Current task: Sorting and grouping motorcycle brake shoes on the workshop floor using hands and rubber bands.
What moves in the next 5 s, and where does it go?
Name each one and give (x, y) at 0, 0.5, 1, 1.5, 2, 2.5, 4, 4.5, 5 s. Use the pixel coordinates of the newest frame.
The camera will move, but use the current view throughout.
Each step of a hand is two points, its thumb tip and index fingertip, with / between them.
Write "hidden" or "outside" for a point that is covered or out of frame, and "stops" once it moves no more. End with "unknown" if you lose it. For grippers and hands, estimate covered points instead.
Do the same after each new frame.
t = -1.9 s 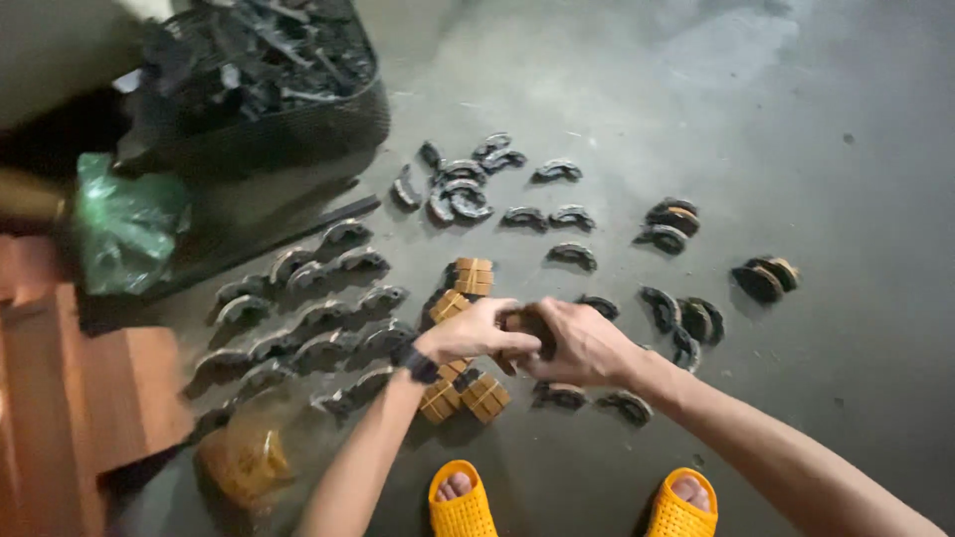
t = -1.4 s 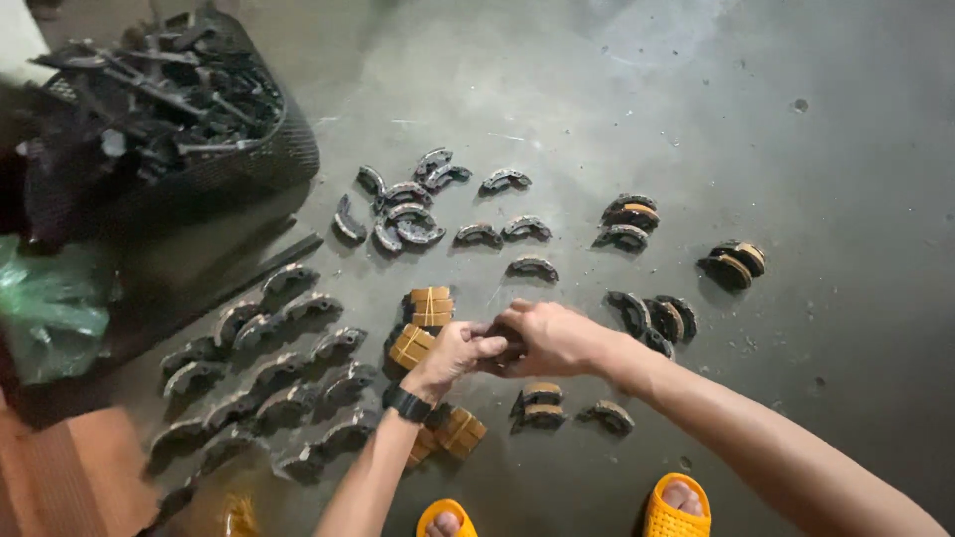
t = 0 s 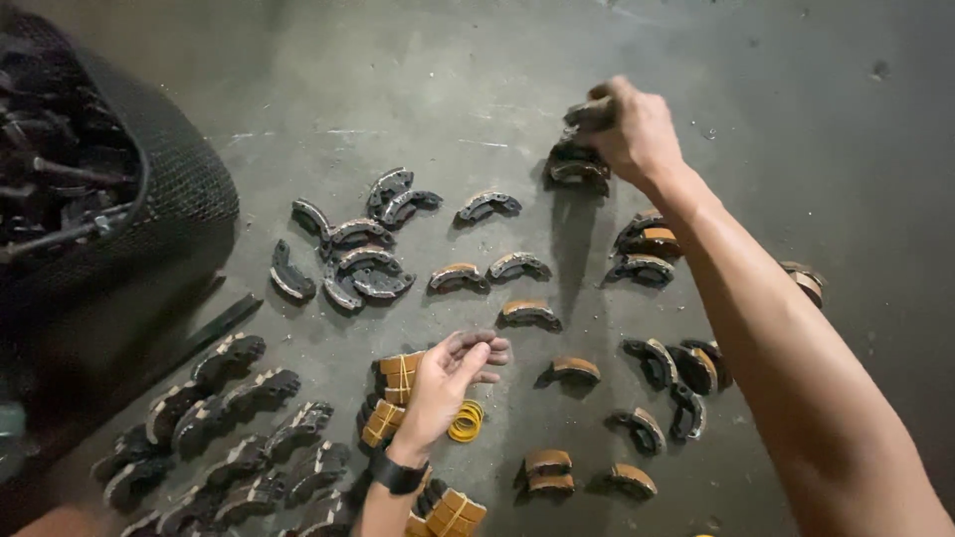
stack of dark brake shoes: (585, 134) (566, 153) (551, 154) stops
tan-lined brake shoe: (530, 313) (530, 313) (509, 298) (448, 392) (446, 380) (450, 398) (425, 413) (428, 409) hidden
worn curved brake shoe: (519, 265) (519, 265) (519, 265) (481, 283) (476, 247) hidden (446, 400) (446, 399) hidden
tan-lined brake shoe: (457, 276) (457, 276) (457, 276) (457, 276) (466, 290) (480, 311) (467, 391) (466, 391) (466, 467)
left hand: (480, 347)/(493, 338) (477, 347)/(490, 337) (443, 363)/(458, 354) (423, 365)/(459, 375) (407, 362)/(443, 362) (419, 378)/(452, 374) (460, 429)/(457, 406) (459, 428)/(464, 406) (475, 486)/(484, 447)
right hand: (579, 143)/(583, 112) (563, 179)/(587, 143) (529, 315)/(517, 297) (471, 323)/(455, 286) (479, 268)/(477, 247) (471, 379)/(449, 367) (480, 433)/(471, 409) (481, 426)/(473, 400) (477, 517)/(429, 489)

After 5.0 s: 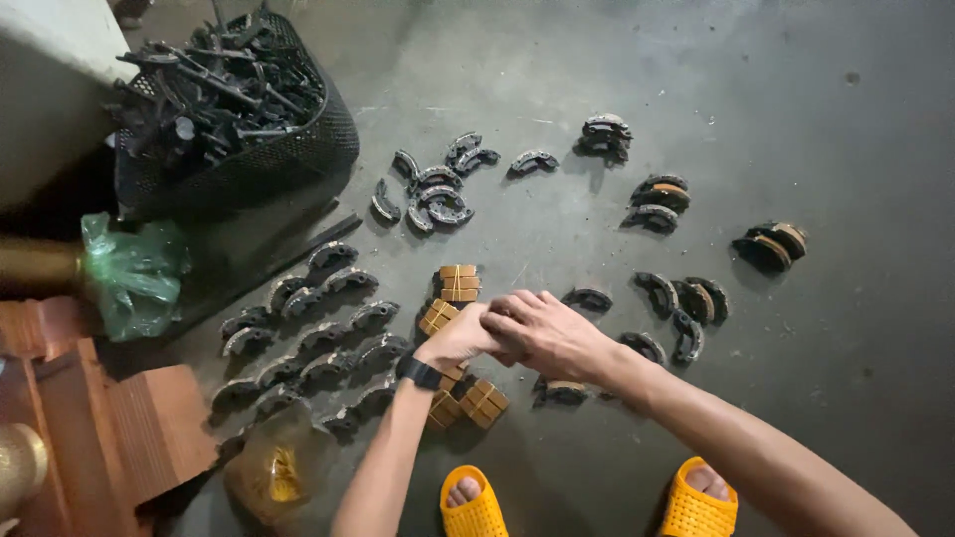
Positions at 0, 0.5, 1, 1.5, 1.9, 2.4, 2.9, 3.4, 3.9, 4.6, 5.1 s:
tan-lined brake shoe: (504, 340) (526, 317) (546, 241) (551, 194) (549, 197) (547, 206) (570, 195) stops
grey curved brake shoe: (449, 215) (449, 215) (449, 215) (449, 215) (449, 215) (449, 215) (449, 215) (449, 215) (449, 215) (449, 215) (462, 198)
left hand: (511, 345)/(521, 323) (515, 310)/(528, 311) (512, 267)/(510, 255) (502, 269)/(508, 266) (502, 263)/(510, 259) (466, 269)/(468, 265) (426, 275)/(419, 258) (433, 253)/(423, 235) (423, 258)/(416, 233) stops
right hand: (511, 355)/(480, 317) (522, 321)/(521, 306) (543, 241)/(534, 227) (542, 192)/(534, 174) (542, 200)/(535, 172) (544, 211)/(536, 183) (539, 261)/(529, 233) (505, 264)/(491, 241) (515, 185)/(509, 177) (465, 196)/(454, 179) (470, 192)/(468, 186)

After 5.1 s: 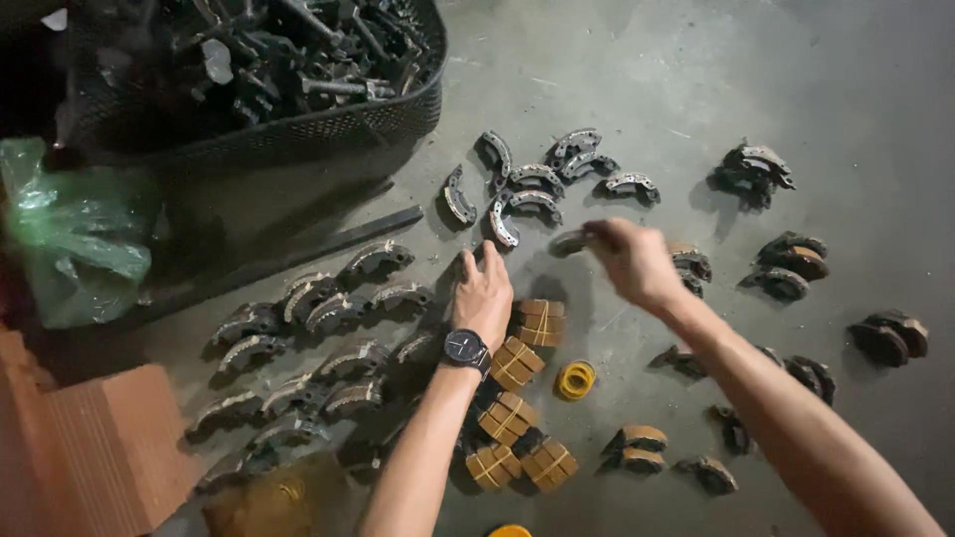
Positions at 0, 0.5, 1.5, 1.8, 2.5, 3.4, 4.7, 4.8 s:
grey curved brake shoe: (571, 242) (540, 237) (536, 241) (536, 241) (536, 241) (527, 238) hidden hidden
grey curved brake shoe: (537, 178) (537, 178) (534, 177) (532, 178) (619, 217) (617, 204) stops
grey curved brake shoe: (501, 222) (501, 222) (501, 222) (501, 222) (501, 222) (501, 222) (473, 218) (473, 216)
right hand: (591, 242)/(585, 230) (566, 240)/(560, 232) (559, 192)/(560, 182) (550, 185)/(552, 167) (637, 221)/(648, 210) (545, 261)/(542, 249) (488, 236)/(471, 207) (491, 236)/(474, 208)

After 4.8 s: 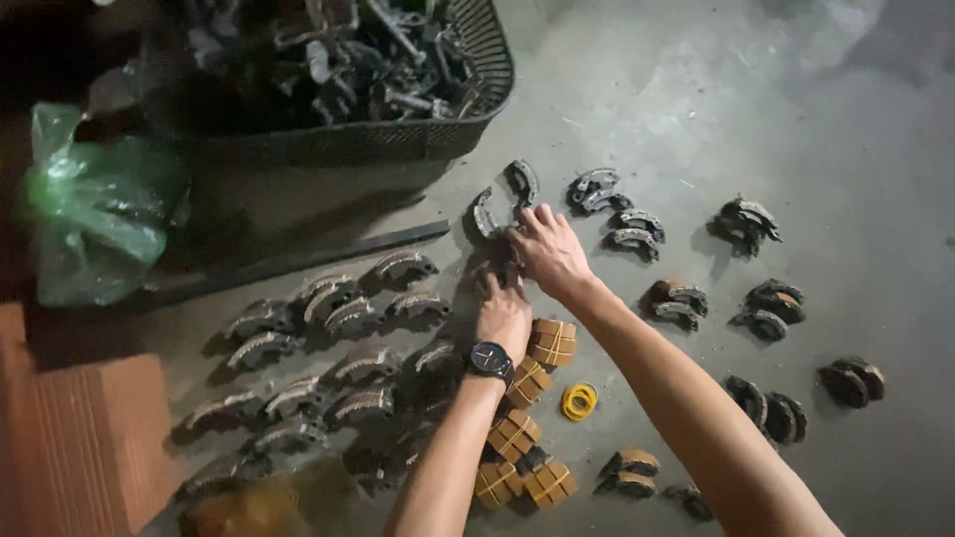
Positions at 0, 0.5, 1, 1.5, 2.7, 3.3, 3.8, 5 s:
grey curved brake shoe: (504, 239) (556, 239) (653, 254) (690, 271) (632, 180) (617, 245) (638, 252) (638, 252)
grey curved brake shoe: (482, 213) (482, 213) (482, 213) (482, 213) (482, 213) (482, 213) (477, 215) (572, 256)
right hand: (521, 258)/(509, 231) (583, 250)/(583, 225) (683, 267)/(689, 258) (723, 283)/(723, 277) (663, 184)/(662, 180) (624, 220)/(622, 205) (500, 224)/(501, 209) (595, 266)/(596, 254)

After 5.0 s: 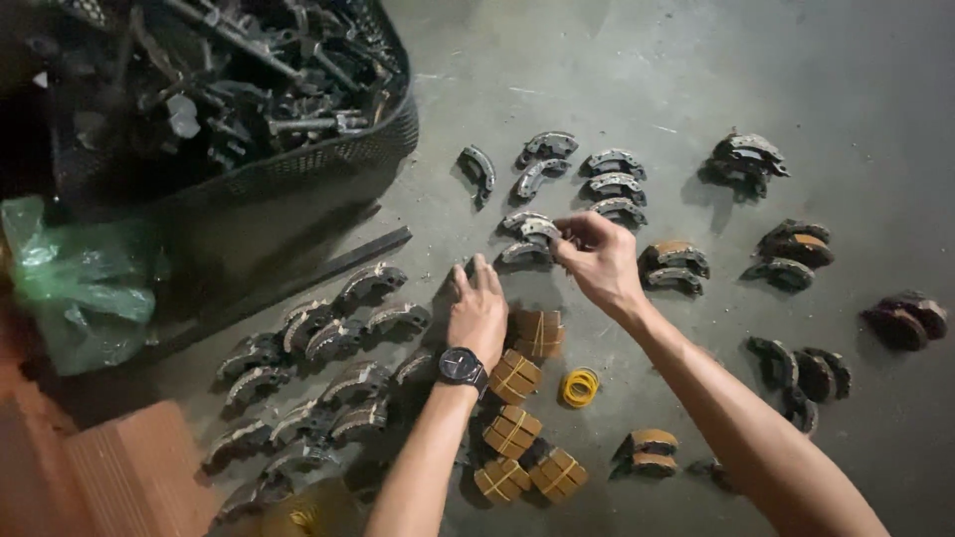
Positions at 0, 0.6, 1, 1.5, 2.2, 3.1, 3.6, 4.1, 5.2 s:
grey curved brake shoe: (540, 231) (555, 268) (537, 281) (528, 282) (528, 282) hidden hidden hidden hidden
grey curved brake shoe: (539, 175) (539, 175) (539, 175) (539, 175) (531, 185) (516, 248) (537, 248) (437, 228) (454, 230)
grey curved brake shoe: (548, 145) (548, 145) (548, 145) (548, 145) (548, 145) (548, 145) (548, 145) (548, 145) (583, 255)
right hand: (558, 241)/(558, 227) (578, 276)/(578, 258) (563, 289)/(559, 269) (564, 236)/(555, 223) (541, 200)/(538, 167) (532, 289)/(520, 254) (524, 274)/(529, 245) (456, 233)/(434, 194) (593, 273)/(589, 225)

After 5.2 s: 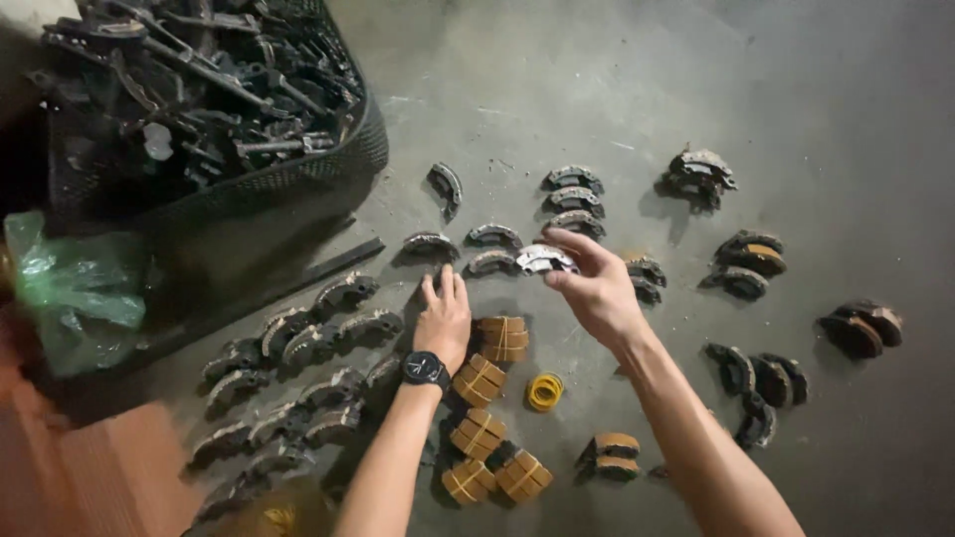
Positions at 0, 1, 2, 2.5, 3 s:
grey curved brake shoe: (573, 224) (573, 224) (571, 212) (425, 196) (411, 217)
grey curved brake shoe: (545, 260) (573, 313) hidden hidden hidden
left hand: (446, 317)/(451, 275) (444, 313)/(450, 274) (452, 311)/(450, 270) (457, 301)/(454, 265) (464, 300)/(459, 261)
right hand: (547, 277)/(546, 231) (562, 331)/(561, 303) (576, 234)/(561, 200) (434, 208)/(423, 183) (453, 155)/(445, 151)

